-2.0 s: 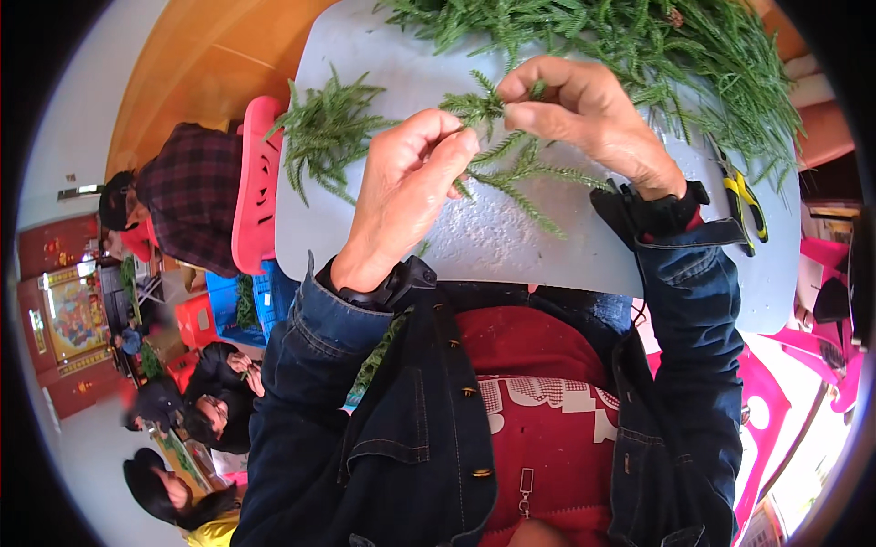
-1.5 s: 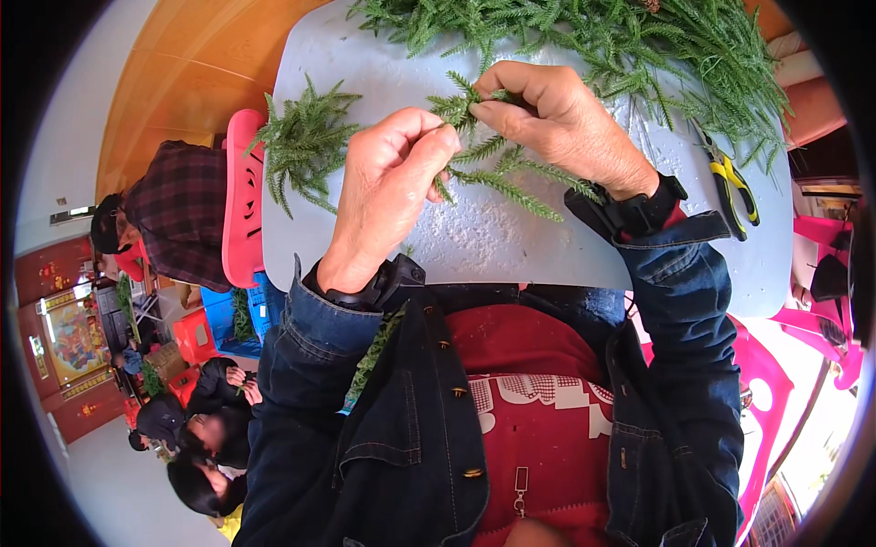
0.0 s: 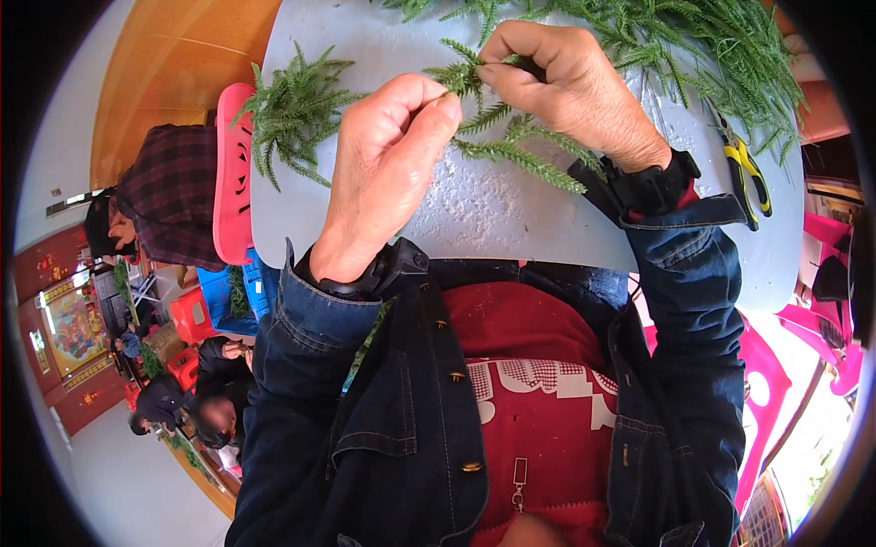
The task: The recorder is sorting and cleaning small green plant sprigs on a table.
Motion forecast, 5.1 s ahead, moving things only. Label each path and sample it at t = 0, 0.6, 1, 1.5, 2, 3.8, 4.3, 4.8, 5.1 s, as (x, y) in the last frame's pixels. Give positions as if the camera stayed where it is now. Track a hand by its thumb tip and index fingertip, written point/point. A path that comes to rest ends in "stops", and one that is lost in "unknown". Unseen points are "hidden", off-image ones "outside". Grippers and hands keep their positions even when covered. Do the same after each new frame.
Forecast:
green plant sprig: (493, 120) (172, 236) (287, 313) hidden hidden hidden hidden hidden hidden
green plant sprig: hidden hidden hidden hidden hidden hidden (471, 63) (454, 76) (451, 63)
left hand: (455, 105)/(454, 122) (167, 260)/(182, 245) (283, 320)/(289, 323) (311, 383)/(311, 382) (339, 360)/(336, 370) (420, 41)/(432, 62) (453, 35)/(458, 34) (419, 43)/(437, 38) (403, 43)/(428, 33)
right hand: (483, 72)/(488, 71) (517, 12)/(519, 24) (541, 0)/outside outside/(539, 9) (482, 0)/(505, 18) (426, 1)/outside (463, 28)/outside (480, 47)/(478, 31) (487, 43)/(476, 32)

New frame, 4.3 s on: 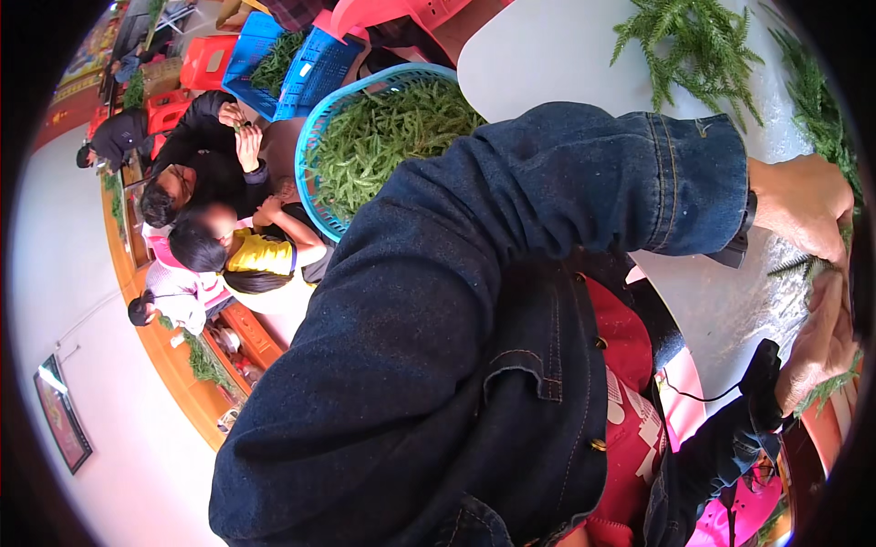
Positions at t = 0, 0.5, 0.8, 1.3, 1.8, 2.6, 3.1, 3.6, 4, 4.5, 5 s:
green plant sprig: (814, 264) (805, 250) (811, 243) (810, 228) (811, 252) (826, 242) (813, 247) (807, 250) (806, 248) (804, 256) (812, 266)
left hand: (836, 271)/(824, 235) (833, 249)/(830, 243) (826, 217)/(826, 217) (815, 186)/(825, 192) (827, 203)/(827, 204) (817, 216)/(820, 204) (817, 229)/(817, 217) (820, 228)/(813, 231) (814, 233)/(810, 228) (808, 229)/(803, 229) (808, 202)/(810, 216)
right hand: (840, 280)/(847, 259) (820, 259)/(823, 238) (821, 258)/(823, 239) (827, 268)/(829, 249) (829, 267)/(828, 251) (823, 272)/(832, 249) (824, 268)/(815, 252) (816, 250)/(810, 239) (817, 250)/(811, 241) (817, 267)/(831, 246) (832, 269)/(829, 259)

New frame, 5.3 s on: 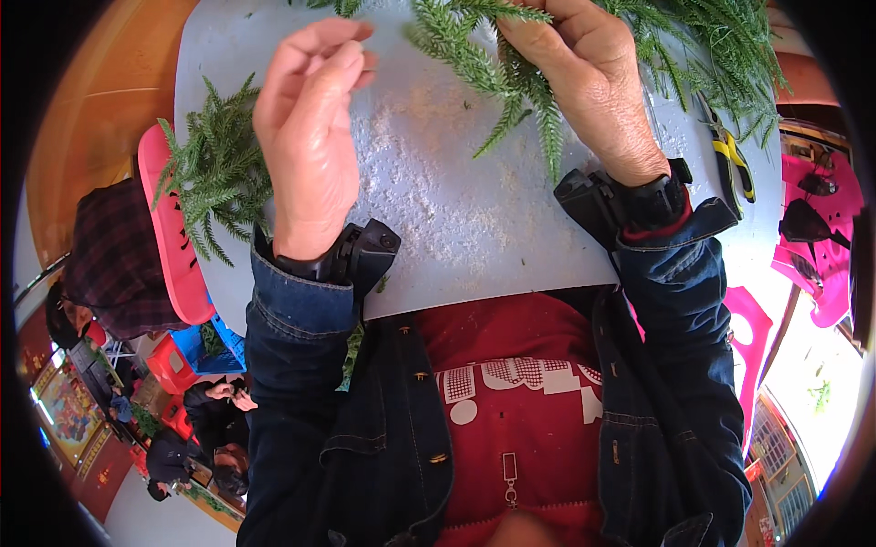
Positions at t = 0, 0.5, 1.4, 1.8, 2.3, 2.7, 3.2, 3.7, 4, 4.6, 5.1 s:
green plant sprig: (493, 57) (430, 62) (442, 65) (434, 59) (440, 65) (434, 61) (436, 56) (440, 71) (444, 70) (435, 75) (444, 82)
left hand: (338, 52)/(359, 33) (413, 67)/(419, 57) (380, 60)/(405, 64) (365, 52)/(394, 55) (364, 58)/(396, 65) (358, 75)/(394, 67) (355, 68)/(392, 57) (367, 85)/(414, 73) (355, 79)/(407, 80) (345, 69)/(398, 102) (358, 83)/(398, 88)
right hand: (504, 13)/(499, 23) (476, 60)/(474, 46) (485, 39)/(479, 38) (485, 48)/(474, 38) (500, 35)/(472, 33) (514, 26)/(486, 32) (503, 33)/(467, 46) (507, 25)/(469, 46) (505, 33)/(473, 46) (505, 44)/(474, 45) (516, 55)/(467, 64)

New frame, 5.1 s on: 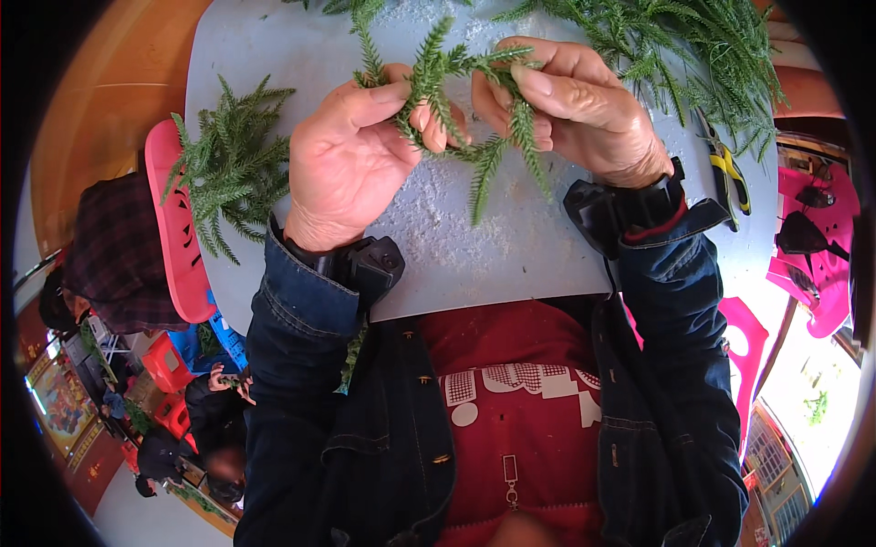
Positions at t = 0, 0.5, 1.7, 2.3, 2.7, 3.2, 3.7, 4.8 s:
green plant sprig: (458, 93) (454, 97) (444, 189) (438, 193) (445, 201) (440, 197) (428, 173) hidden
small bunch of green sprigs: (230, 157) (230, 157) (230, 157) (230, 157) (230, 157) (230, 157) (230, 157) (244, 188)
left hand: (376, 89)/(414, 97) (358, 88)/(413, 83) (403, 228)/(395, 189) (394, 230)/(387, 193) (411, 240)/(403, 214) (401, 233)/(393, 209) (387, 213)/(373, 170) (254, 201)/(236, 155)
right hand: (528, 70)/(481, 77) (529, 75)/(481, 88) (536, 196)/(504, 161) (520, 201)/(503, 160) (520, 174)/(506, 149) (517, 189)/(503, 158) (481, 120)/(451, 113) (492, 39)/(468, 60)

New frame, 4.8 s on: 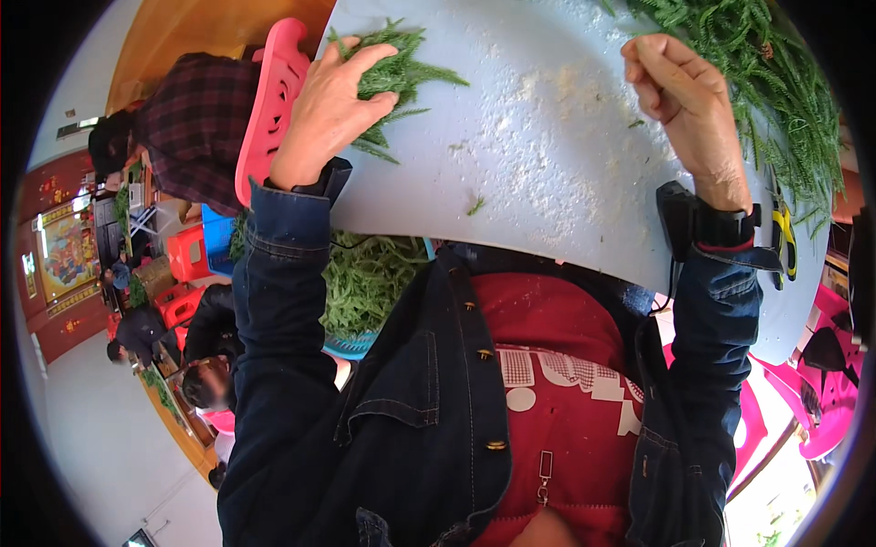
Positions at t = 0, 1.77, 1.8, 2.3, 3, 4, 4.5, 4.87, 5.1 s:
green plant sprig: hidden hidden hidden hidden outside (550, 67) (631, 30) (616, 28) (621, 32)
left hand: (391, 93)/(393, 49) (252, 180)/(265, 205) (262, 161)/(273, 187) (491, 28)/(486, 59) outside (539, 44)/(541, 22) (521, 8)/(525, 8) (589, 90)/(552, 84) (586, 58)/(563, 69)
right hand: (648, 45)/(625, 53) (636, 37)/(622, 48) (631, 32)/(619, 45) outside (582, 75)/(559, 37) (592, 68)/(586, 49) (674, 44)/(665, 21) (676, 45)/(660, 17) (671, 62)/(652, 34)

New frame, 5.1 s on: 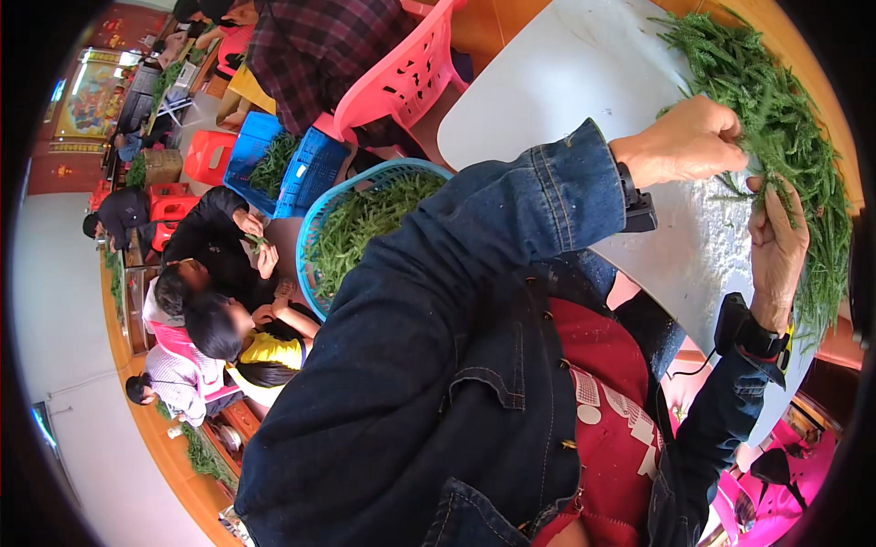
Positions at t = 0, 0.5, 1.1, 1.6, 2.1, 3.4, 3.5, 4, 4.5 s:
green plant sprig: (760, 161) (728, 146) (722, 138) (718, 140) (716, 139) (718, 151) stops
left hand: (747, 168)/(726, 165) (716, 135)/(721, 146) (704, 124)/(708, 130) (699, 119)/(709, 129) (697, 112)/(704, 131) (690, 120)/(705, 139) (691, 120)/(706, 139) (689, 111)/(706, 131) (692, 112)/(707, 128)
right hand: (773, 191)/(767, 169) (755, 175)/(749, 162) (744, 162)/(737, 154) (747, 166)/(735, 147) (742, 169)/(732, 149) (742, 181)/(734, 164) (742, 183)/(733, 167) (730, 182)/(719, 166) (734, 183)/(726, 165)

